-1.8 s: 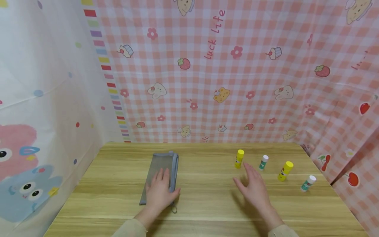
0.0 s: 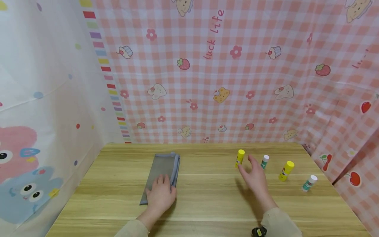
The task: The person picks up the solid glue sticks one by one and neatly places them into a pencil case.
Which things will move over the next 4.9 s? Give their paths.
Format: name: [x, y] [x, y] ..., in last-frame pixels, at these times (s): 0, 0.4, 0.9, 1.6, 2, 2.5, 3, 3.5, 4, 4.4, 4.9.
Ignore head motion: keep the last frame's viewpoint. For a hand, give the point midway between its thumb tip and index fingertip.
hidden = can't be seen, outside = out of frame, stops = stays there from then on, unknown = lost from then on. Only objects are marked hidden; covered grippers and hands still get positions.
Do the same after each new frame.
yellow glue stick: [240, 159] [240, 159] [240, 159] [240, 158] [240, 159] [234, 159] [220, 162] [206, 166] [194, 171] [186, 172] [182, 173]
right hand: [241, 158] [240, 156] [239, 154] [238, 154] [238, 154] [232, 154] [219, 157] [205, 161] [194, 165] [187, 166] [183, 165]

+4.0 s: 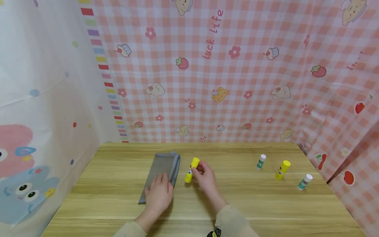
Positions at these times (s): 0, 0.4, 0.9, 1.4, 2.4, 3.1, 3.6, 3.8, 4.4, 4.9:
yellow glue stick: [192, 170] [184, 171] [180, 172] [178, 173] [175, 174] [157, 172] stops
right hand: [192, 164] [185, 165] [181, 165] [179, 165] [177, 169] [176, 168] [175, 170] [176, 170] [181, 168] [191, 164]

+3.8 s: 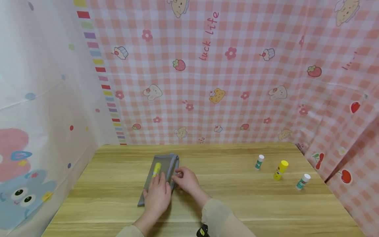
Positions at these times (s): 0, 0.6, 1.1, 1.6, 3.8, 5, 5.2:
right hand: [174, 172] [179, 170] [189, 165] [202, 166] [265, 169] [280, 168] [279, 167]

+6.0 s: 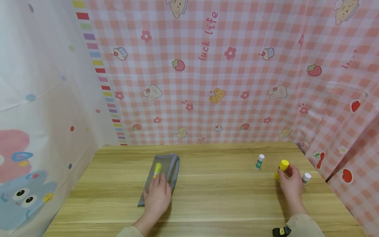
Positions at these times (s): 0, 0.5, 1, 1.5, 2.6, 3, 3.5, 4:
yellow glue stick: [281, 169] [282, 170] [281, 170] [279, 172] [264, 169] [255, 169] [242, 169] [231, 170]
right hand: [279, 166] [278, 166] [278, 167] [277, 167] [261, 166] [252, 166] [239, 165] [229, 165]

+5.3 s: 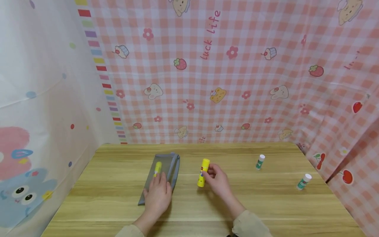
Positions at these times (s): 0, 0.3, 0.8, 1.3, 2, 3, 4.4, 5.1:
yellow glue stick: [203, 173] [198, 174] [189, 177] [182, 175] [179, 174] [176, 175] [164, 174] [164, 174]
right hand: [202, 168] [197, 169] [188, 172] [182, 170] [178, 169] [176, 170] [175, 171] [178, 172]

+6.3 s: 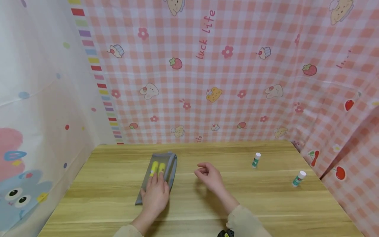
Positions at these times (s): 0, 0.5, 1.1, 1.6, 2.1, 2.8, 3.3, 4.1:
right hand: [196, 167] [209, 166] [228, 165] [242, 162] [252, 159] [259, 156] [258, 156] [255, 155]

